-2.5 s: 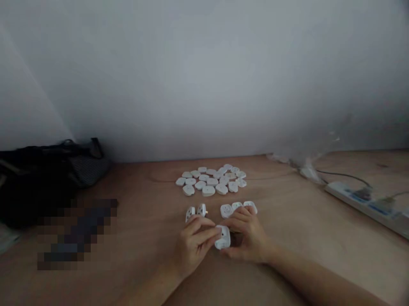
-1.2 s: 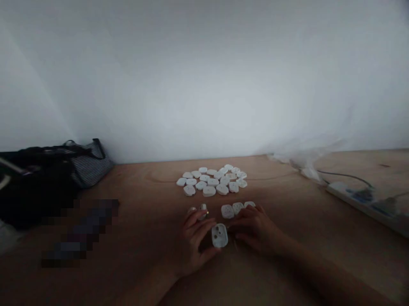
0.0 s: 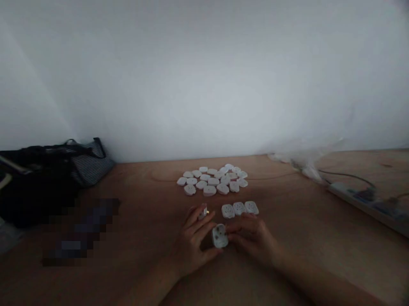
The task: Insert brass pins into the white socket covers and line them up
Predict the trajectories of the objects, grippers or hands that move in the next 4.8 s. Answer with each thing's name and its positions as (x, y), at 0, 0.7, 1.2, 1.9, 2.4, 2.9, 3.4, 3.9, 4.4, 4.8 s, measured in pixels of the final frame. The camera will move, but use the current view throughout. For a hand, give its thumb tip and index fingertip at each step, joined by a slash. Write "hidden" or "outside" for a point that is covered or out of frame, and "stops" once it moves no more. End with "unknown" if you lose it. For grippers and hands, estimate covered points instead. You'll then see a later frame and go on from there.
white socket cover: (220, 235) (220, 233) (221, 233) (224, 216) (212, 209) stops
white socket cover: (228, 211) (228, 211) (228, 211) (228, 211) (228, 211) (227, 212) (228, 222) (230, 219) (227, 227) (227, 228)
left hand: (221, 248)/(218, 226) (221, 246)/(218, 225) (221, 246)/(218, 223) (209, 231)/(202, 201) (198, 221)/(193, 200) (218, 239)/(226, 226) (217, 238)/(220, 237) (217, 235)/(218, 239) (215, 230)/(218, 231) (218, 231)/(219, 235)
right hand: (228, 237)/(225, 236) (224, 250)/(223, 217) (227, 253)/(223, 230) (225, 227)/(225, 209) (213, 219)/(211, 202) (232, 223)/(225, 208) (233, 235)/(227, 214) (231, 233)/(230, 214) (228, 243)/(224, 221) (225, 244)/(224, 223)

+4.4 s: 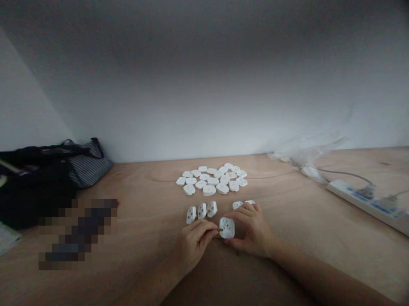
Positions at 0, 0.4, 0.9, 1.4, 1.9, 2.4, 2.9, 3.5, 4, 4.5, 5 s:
white socket cover: (227, 228) (226, 229) (225, 233) (230, 226) (226, 232) (224, 236) (224, 235) (224, 236) (217, 231) stops
left hand: (215, 230)/(218, 232) (218, 231)/(219, 235) (222, 234)/(219, 224) (214, 239)/(218, 236) (212, 228)/(216, 228) (218, 231)/(222, 231) (222, 241)/(224, 224) (227, 253)/(223, 224) (220, 242)/(216, 219) (221, 246)/(217, 221) (222, 246)/(218, 221)
right hand: (228, 243)/(224, 220) (226, 244)/(224, 223) (223, 247)/(221, 226) (230, 240)/(227, 218) (228, 249)/(222, 224) (225, 256)/(220, 226) (226, 253)/(225, 208) (229, 260)/(225, 205) (234, 246)/(233, 241) (235, 230)/(237, 233) (244, 225)/(232, 221)

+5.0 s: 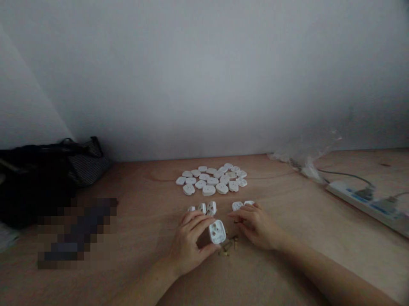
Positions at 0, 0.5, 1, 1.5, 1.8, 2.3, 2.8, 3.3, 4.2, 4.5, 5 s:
white socket cover: (217, 231) (219, 233) (219, 234) (221, 234) (222, 236) (222, 209) stops
white socket cover: (238, 206) (238, 206) (238, 206) (238, 206) (238, 206) (238, 206) (238, 206) (235, 223) (227, 235) stops
brass pin: (233, 220) (226, 231) (223, 235) hidden hidden hidden hidden hidden hidden hidden hidden
left hand: (220, 246)/(217, 222) (220, 246)/(217, 222) (222, 248)/(219, 223) (225, 249)/(221, 222) (226, 252)/(221, 222) (224, 262)/(230, 239) (222, 259)/(228, 231) (221, 240)/(224, 237) (218, 234)/(217, 237) (221, 237)/(217, 240) (218, 234)/(215, 236)
right hand: (243, 225)/(231, 221) (228, 230)/(229, 232) (225, 235)/(228, 238) (225, 255)/(219, 219) (225, 255)/(221, 227) (225, 216)/(222, 203) (240, 217)/(234, 198) (237, 237)/(229, 216) (224, 248)/(225, 228) (222, 247)/(223, 230) (224, 250)/(224, 226)

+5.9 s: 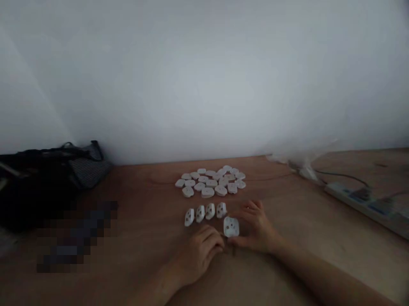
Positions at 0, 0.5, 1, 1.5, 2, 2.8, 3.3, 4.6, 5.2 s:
white socket cover: (231, 227) (224, 238) (224, 242) (223, 240) (223, 238) (218, 233) (221, 238) stops
left hand: (220, 246)/(224, 252) (212, 229)/(218, 229) (219, 236)/(225, 235) (220, 235)/(225, 234) (227, 258)/(222, 225) (219, 247)/(218, 225) (223, 253)/(220, 228) (225, 252)/(221, 229) (228, 255)/(223, 231)
right hand: (230, 241)/(229, 219) (223, 257)/(221, 232) (222, 263)/(219, 234) (222, 262)/(222, 229) (224, 256)/(226, 216) (237, 264)/(238, 240) (233, 240)/(235, 240) (230, 237)/(234, 236) (224, 246)/(230, 248)

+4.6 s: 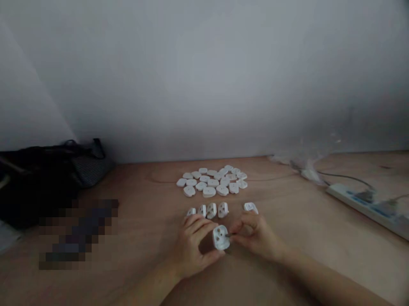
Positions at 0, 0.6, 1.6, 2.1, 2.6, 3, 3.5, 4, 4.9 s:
white socket cover: (221, 237) (221, 240) (237, 206) (233, 208) stops
white socket cover: (251, 207) (251, 207) (251, 207) (251, 207) (243, 236) (229, 241) (230, 242) (227, 241) (224, 241)
left hand: (224, 252)/(221, 229) (227, 255)/(223, 231) (227, 257)/(229, 236) (224, 260)/(231, 234) (219, 247)/(226, 245) (221, 246)/(226, 241) (219, 242)/(226, 241) (216, 242)/(219, 244) (214, 234)/(218, 234)
right hand: (229, 237)/(234, 236) (224, 246)/(230, 248) (237, 213)/(237, 202) (241, 220)/(240, 200) (246, 256)/(241, 233) (229, 265)/(222, 236) (234, 261)/(227, 239) (231, 257)/(226, 237) (226, 258)/(220, 235)

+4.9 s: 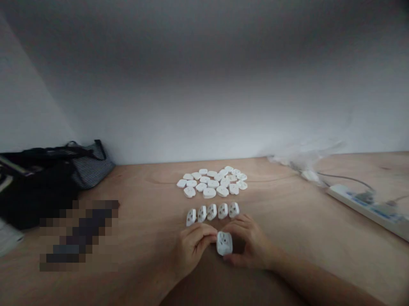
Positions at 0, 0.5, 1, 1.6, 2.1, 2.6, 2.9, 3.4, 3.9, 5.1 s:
white socket cover: (224, 243) (225, 242) (225, 242) (224, 242) (219, 237) (214, 228) (217, 234) (220, 238) stops
brass pin: (217, 236) (221, 243) (222, 244) hidden hidden hidden hidden hidden hidden hidden
left hand: (214, 236)/(218, 236) (221, 244)/(223, 242) (222, 244)/(225, 243) (226, 267)/(222, 226) (220, 250)/(218, 223) (216, 240)/(210, 218) (219, 246)/(216, 222) (222, 253)/(219, 227) stops
right hand: (227, 260)/(221, 237) (224, 258)/(221, 235) (223, 256)/(223, 235) (225, 260)/(223, 231) (225, 255)/(229, 232) (219, 251)/(217, 249) (231, 234)/(230, 238) (231, 232)/(226, 233) (228, 237)/(227, 242) (229, 246)/(226, 239)

